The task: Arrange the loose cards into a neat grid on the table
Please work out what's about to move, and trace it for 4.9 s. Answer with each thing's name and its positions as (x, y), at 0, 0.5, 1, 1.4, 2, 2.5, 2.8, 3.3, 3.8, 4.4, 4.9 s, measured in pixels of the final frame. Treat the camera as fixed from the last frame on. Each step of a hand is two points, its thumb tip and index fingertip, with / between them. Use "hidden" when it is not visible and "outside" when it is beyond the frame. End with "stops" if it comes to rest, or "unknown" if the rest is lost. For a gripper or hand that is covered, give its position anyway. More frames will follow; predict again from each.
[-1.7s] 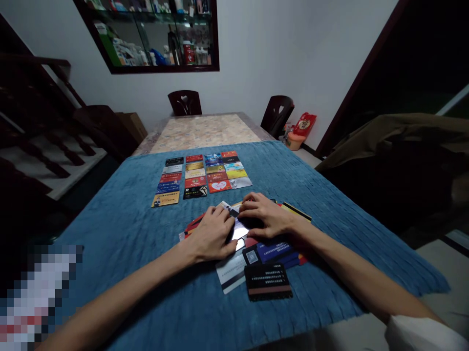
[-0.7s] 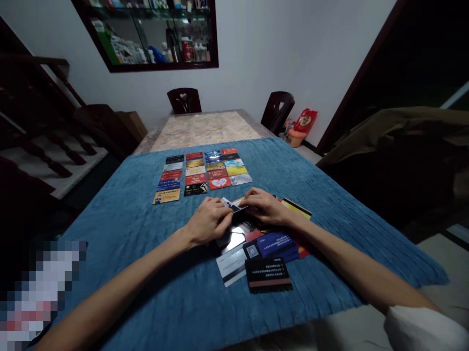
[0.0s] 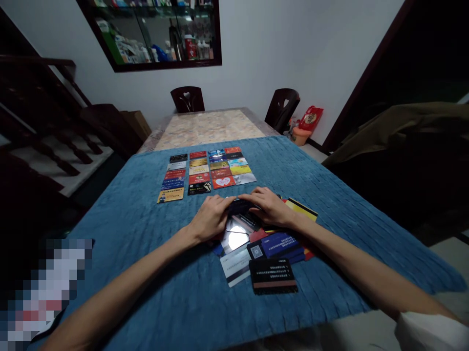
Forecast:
dark blue card: (239, 206) (236, 204) (233, 199) (229, 196) (190, 181) (166, 178) (166, 182) stops
left hand: (226, 210)/(236, 201) (222, 209)/(235, 201) (222, 206)/(231, 190) (220, 203)/(228, 190) (185, 190)/(193, 172) (166, 188)/(171, 174) (163, 189)/(171, 180) (163, 192)/(171, 184) (162, 193)/(172, 186) (164, 191)/(172, 186) (166, 186)/(171, 181)
right hand: (249, 208)/(236, 197) (246, 208)/(237, 194) (249, 204)/(240, 192) (243, 202)/(236, 189) (206, 189)/(200, 171) (184, 185)/(179, 173) (182, 186)/(179, 179) (182, 188)/(180, 183) (182, 189)/(181, 184) (182, 187)/(180, 184) (187, 182)/(184, 179)

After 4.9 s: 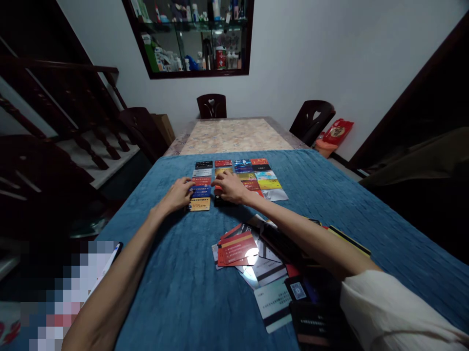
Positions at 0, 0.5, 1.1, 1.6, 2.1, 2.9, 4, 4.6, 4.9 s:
red card: (237, 251) (237, 251) (237, 249) (237, 246) (238, 248) (238, 250) (239, 234) (238, 227) (237, 224)
left hand: (193, 191)/(198, 187) (208, 195)/(211, 198) (236, 235)/(235, 240) (239, 260)/(243, 243) (236, 265)/(244, 250) (233, 263)/(242, 248) (228, 241)/(236, 238) (227, 234)/(235, 234) (226, 233)/(232, 233)
right hand: (216, 191)/(211, 187) (230, 200)/(230, 201) (246, 256)/(242, 241) (245, 254)/(245, 243) (253, 256)/(247, 248) (256, 259)/(248, 249) (254, 231)/(250, 233) (254, 227)/(251, 229) (254, 221)/(250, 222)

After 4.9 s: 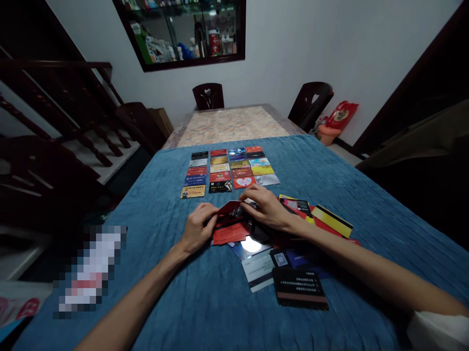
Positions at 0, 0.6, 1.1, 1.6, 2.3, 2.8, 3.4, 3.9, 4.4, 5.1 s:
red card: (229, 208) (219, 206) (214, 207) (212, 206) (214, 202) (214, 192) (215, 170) (213, 155) (215, 149) (218, 151)
left hand: (216, 214)/(223, 215) (210, 210)/(213, 206) (205, 210)/(208, 200) (204, 211)/(209, 201) (206, 212)/(209, 197) (207, 205)/(210, 186) (207, 181)/(212, 167) (205, 166)/(211, 158) (209, 155)/(213, 151) (212, 157)/(215, 155)
right hand: (241, 203)/(239, 204) (219, 201)/(213, 202) (224, 204)/(217, 199) (225, 204)/(215, 197) (227, 201)/(215, 193) (228, 199)/(217, 183) (227, 179)/(221, 167) (224, 165)/(220, 155) (224, 155)/(223, 150) (224, 156)/(223, 153)

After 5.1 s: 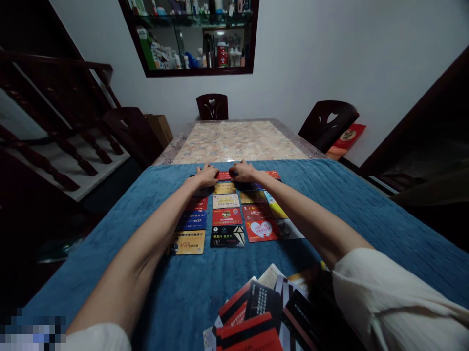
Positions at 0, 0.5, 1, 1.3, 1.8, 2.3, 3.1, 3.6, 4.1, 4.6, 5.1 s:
black card: (305, 321) (305, 321) (305, 321) (305, 321) (305, 321) (305, 321) (295, 296) (291, 293) (289, 296) (281, 280) (278, 268)
left hand: (215, 181)/(219, 178) (212, 179)/(221, 174) (223, 185)/(225, 183) (234, 203)/(238, 198) (274, 270)/(288, 259) (307, 345)/(332, 328) (281, 318)/(293, 294) (283, 317)/(286, 296) (275, 317)/(282, 310) (267, 293)/(277, 302) (258, 283)/(271, 292)
right hand: (231, 181)/(230, 175) (232, 181)/(230, 175) (240, 179)/(237, 176) (252, 186)/(251, 187) (280, 221)/(276, 220) (303, 263)/(296, 261) (313, 341)/(296, 295) (307, 336)/(287, 287) (311, 329)/(287, 289) (307, 297)/(291, 291) (304, 287)/(284, 275)

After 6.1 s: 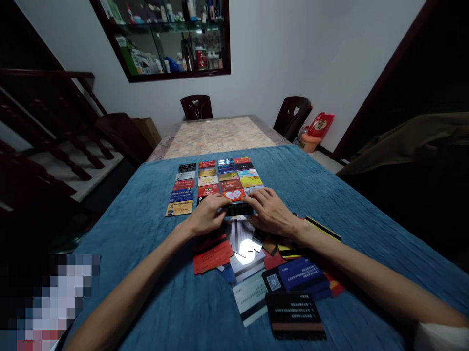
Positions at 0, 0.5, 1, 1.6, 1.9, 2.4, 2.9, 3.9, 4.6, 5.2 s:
black card: (238, 208) (239, 207) (239, 204) (238, 206) (237, 205) (222, 189) (197, 169) (186, 164) stops
left hand: (224, 210)/(233, 207) (225, 209)/(235, 206) (224, 210)/(233, 199) (226, 212)/(232, 198) (226, 212)/(233, 199) (210, 199)/(221, 185) (190, 182)/(194, 171) (180, 172)/(184, 167) stops
right hand: (251, 213)/(239, 201) (252, 209)/(241, 201) (251, 208)/(244, 197) (249, 211)/(243, 198) (249, 212)/(243, 196) (234, 198)/(227, 183) (208, 179)/(205, 168) (195, 170)/(194, 164) (195, 172)/(194, 167) (194, 171)/(193, 167)

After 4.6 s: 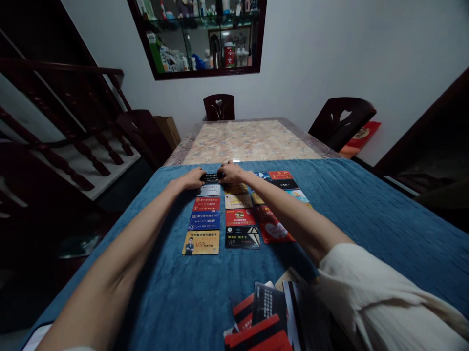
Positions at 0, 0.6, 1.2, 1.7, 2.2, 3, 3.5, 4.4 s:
silver-white card with stripe: (298, 316) (298, 316) (298, 316) (298, 316) (298, 316) (298, 316) (298, 303) (296, 277)
left hand: (202, 183)/(206, 179) (201, 183)/(207, 179) (199, 180)/(207, 170) (222, 189)/(229, 184) (268, 229)/(279, 224) (303, 312)/(311, 293) (293, 280)/(291, 263) (295, 287)/(286, 282)
right hand: (220, 183)/(219, 176) (219, 182)/(217, 177) (227, 177)/(222, 173) (254, 186)/(252, 189) (309, 222)/(306, 225) (323, 302)/(312, 293) (313, 306)/(312, 284) (314, 304)/(307, 284)

